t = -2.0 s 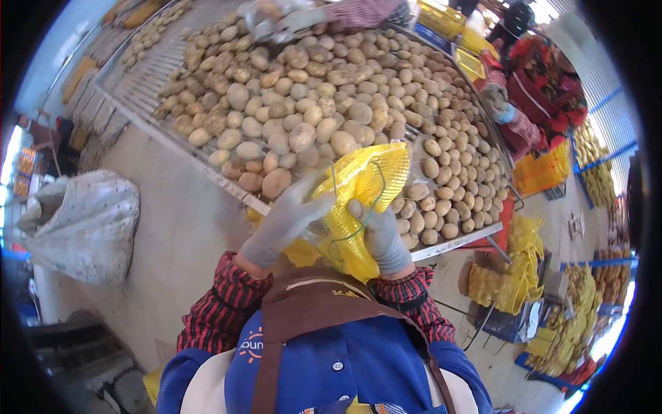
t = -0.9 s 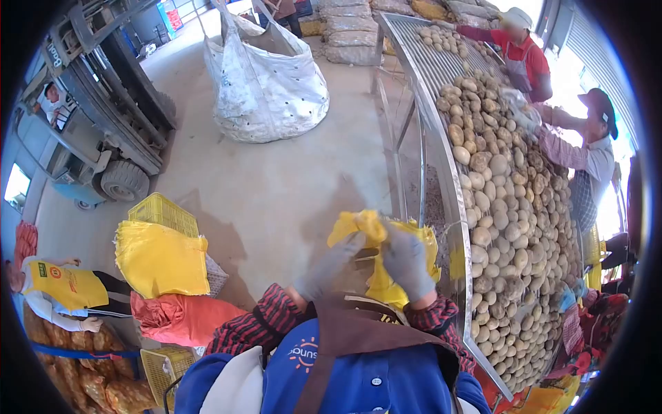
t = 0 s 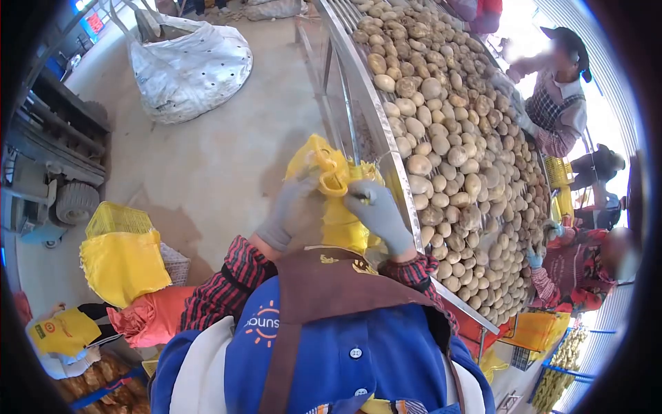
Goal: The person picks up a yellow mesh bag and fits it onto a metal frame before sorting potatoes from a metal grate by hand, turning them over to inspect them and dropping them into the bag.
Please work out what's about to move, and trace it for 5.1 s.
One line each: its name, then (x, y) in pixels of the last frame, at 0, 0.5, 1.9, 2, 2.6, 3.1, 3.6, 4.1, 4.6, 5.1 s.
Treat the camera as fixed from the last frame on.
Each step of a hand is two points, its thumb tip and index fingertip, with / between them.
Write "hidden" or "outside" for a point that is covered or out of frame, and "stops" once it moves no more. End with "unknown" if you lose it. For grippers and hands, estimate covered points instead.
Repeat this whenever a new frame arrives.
yellow mesh bag: (333, 191) (351, 194) (361, 205) (361, 198) (358, 240) (340, 393) (404, 390) (420, 379) (423, 378) (419, 373)
left hand: (316, 172)/(326, 161) (318, 177)/(322, 166) (290, 179)/(297, 172) (289, 177)/(295, 172) (337, 220)/(354, 213) (350, 368)/(346, 369) (431, 381)/(429, 388) (447, 377)/(446, 379) (445, 379)/(439, 382) (449, 365)/(447, 370)
right hand: (349, 199)/(353, 187) (385, 154)/(376, 160) (422, 202)/(420, 192) (420, 197)/(420, 183) (377, 271)/(376, 262) outside (387, 404)/(389, 400) (408, 398)/(407, 393) (405, 398)/(405, 395) (389, 380)/(387, 390)

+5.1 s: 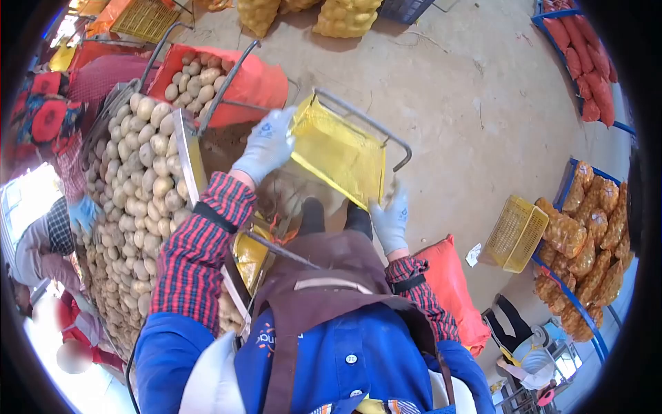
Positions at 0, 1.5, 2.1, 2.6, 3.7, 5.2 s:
yellow mesh bag: (337, 151) (295, 180) stops
round tan potato: hidden hidden hidden (183, 329) (181, 341) (185, 354)
left hand: (286, 132)/(296, 114) (249, 215)/(253, 189) (259, 196)/(260, 185) (288, 340)/(288, 330) (169, 367)/(166, 351) (184, 374)/(175, 356)
right hand: (375, 198)/(393, 178) (317, 249)/(322, 226) (322, 234)/(325, 213) (306, 246)/(305, 227) (180, 369)/(163, 351) (188, 376)/(172, 368)

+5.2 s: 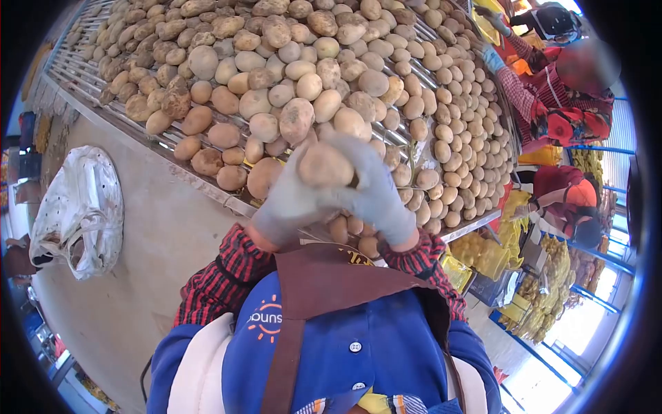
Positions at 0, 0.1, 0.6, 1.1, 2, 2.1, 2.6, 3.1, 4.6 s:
round tan potato: (325, 167) (305, 211) (264, 196) (293, 223) (307, 270) (298, 254) (270, 220) (298, 210) hidden
large scuffed potato: (296, 120) (296, 120) (309, 124) (316, 180) (331, 237) (319, 221) (288, 177) (334, 175) hidden
smooth oval potato: (350, 124) (350, 124) (350, 124) (350, 124) (350, 124) (350, 125) (400, 100) (403, 195) hidden
left hand: (330, 190)/(328, 145) (283, 178)/(323, 177) (250, 168)/(275, 161) (286, 195)/(311, 177) (313, 249)/(341, 224) (293, 220)/(319, 205) (254, 177)/(293, 173) (296, 165)/(344, 188) (381, 213)/(382, 204)
right hand: (323, 197)/(325, 143) (309, 227)/(295, 182) (326, 123)/(320, 106) (330, 194)/(323, 175) (325, 185)/(318, 181) (353, 141)/(362, 126) (423, 97)/(400, 84) (428, 198)/(407, 188) (437, 170)/(440, 151)

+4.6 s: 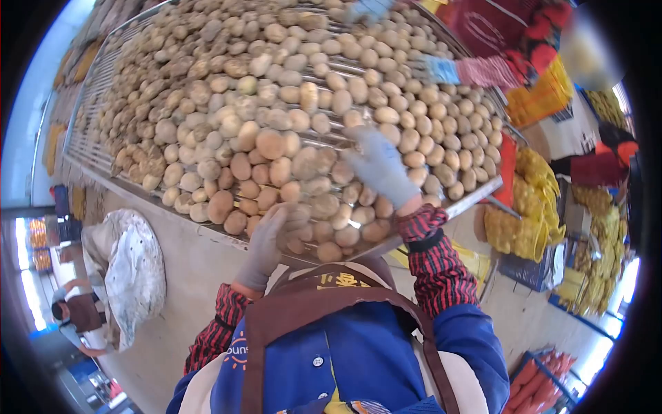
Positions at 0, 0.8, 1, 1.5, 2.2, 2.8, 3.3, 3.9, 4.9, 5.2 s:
long narrow potato: hidden (291, 150) (291, 150) (266, 202) (258, 214) (254, 191) (265, 194) (282, 211) (250, 239) (264, 234)
knobbly potato with dark patch: hidden hidden (287, 145) (292, 167) (279, 179) (272, 178) (292, 170) (360, 165) (409, 178) (409, 178)
small oval potato: hidden hidden hidden hidden hidden hidden hidden hidden (294, 188) (264, 215)
pale oval potato: hidden hidden hidden hidden hidden hidden hidden (303, 154) (303, 154) (257, 191)
left hand: (285, 212)/(298, 205) (259, 148)/(264, 139) (250, 165)/(263, 156) (247, 190)/(264, 175) (232, 200)/(256, 185) (256, 188)/(254, 171) (236, 175)/(255, 165) (258, 187)/(283, 183) (220, 218)/(240, 209) (232, 191)/(257, 178)
right hand: (348, 153)/(348, 133) (315, 105)/(302, 88) (322, 120)/(317, 100) (300, 182)/(295, 154) (280, 203)/(273, 158) (271, 198)/(256, 166) (296, 146)/(282, 148) (363, 158)/(351, 149) (290, 154)/(275, 137) (267, 159)/(265, 132)

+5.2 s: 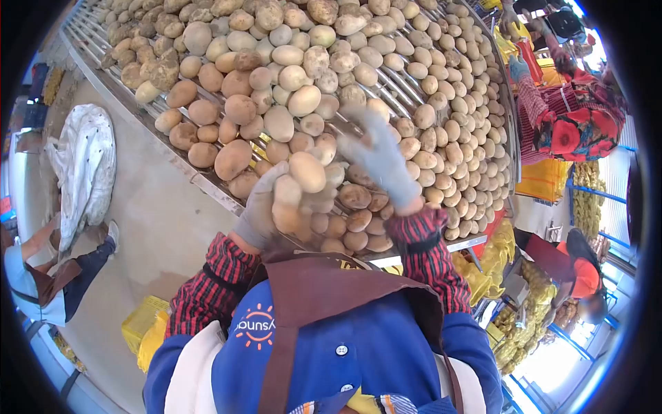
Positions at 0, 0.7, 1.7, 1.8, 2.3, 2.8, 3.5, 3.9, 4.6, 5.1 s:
long narrow potato: (290, 219) (217, 207) (361, 272) (380, 285) hidden hidden hidden hidden hidden hidden
small oval potato: (288, 191) (231, 171) (362, 219) (380, 233) (420, 309) hidden hidden hidden hidden hidden
pale oval potato: (307, 172) (250, 172) (390, 260) (402, 273) (439, 309) hidden hidden hidden hidden hidden
oval potato with brown blemish: hidden (301, 108) (435, 301) (440, 311) (445, 348) (440, 325) (354, 247) (231, 236) (211, 220) (252, 236)
large smooth potato: (233, 159) (233, 159) (233, 159) (233, 159) (233, 159) (233, 159) (233, 159) (233, 159) (249, 157) (287, 186)
left hand: (279, 160)/(313, 158) (209, 163)/(234, 144) (396, 277)/(401, 259) (408, 293)/(415, 272) (441, 312)/(436, 320) (442, 337)/(454, 311) (336, 236)/(359, 234) (212, 209)/(228, 216) (190, 191)/(214, 175) (260, 203)/(273, 165)
right hand: (337, 144)/(346, 111) (298, 125)/(308, 96) (440, 322)/(443, 276) (441, 330)/(450, 287) (446, 361)/(455, 339) (457, 322)/(447, 314) (363, 247)/(359, 239) (365, 136)/(373, 124) (240, 181)/(238, 147) (291, 157)/(288, 160)

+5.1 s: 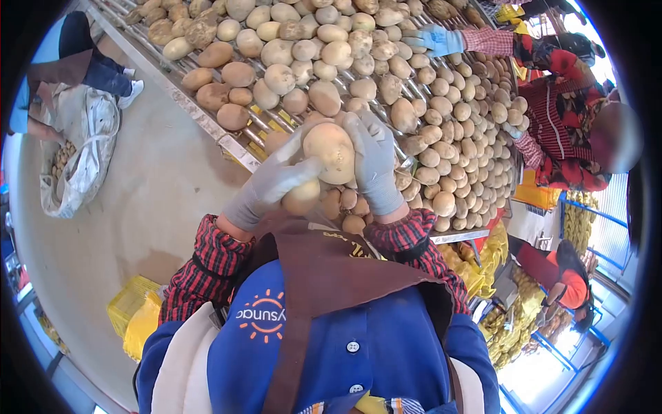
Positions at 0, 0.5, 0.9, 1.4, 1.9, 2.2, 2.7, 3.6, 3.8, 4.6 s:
oval potato with brown blemish: (301, 194) (298, 177) (299, 177) (261, 165) (338, 164) (342, 180) (358, 220) (395, 231) (390, 229) (395, 221)
large smooth potato: (330, 152) (330, 137) (344, 140) (383, 109) (374, 131) (374, 149) (386, 179) (407, 184) (405, 187) (406, 181)
left hand: (322, 156)/(327, 126) (299, 121)/(321, 121) (306, 142)/(321, 136) (257, 125)/(282, 125) (361, 126)/(372, 109) (364, 137)/(375, 141) (383, 181)/(389, 172) (426, 196)/(428, 181) (420, 190)/(422, 181) (427, 184)/(427, 178)
right hand: (347, 120)/(342, 124) (337, 162)/(340, 107) (344, 138)/(343, 112) (394, 110)/(388, 87) (385, 132)/(385, 102) (399, 135)/(388, 124) (398, 208)/(410, 162) (424, 204)/(435, 170) (416, 215)/(437, 174) (429, 188)/(429, 163)

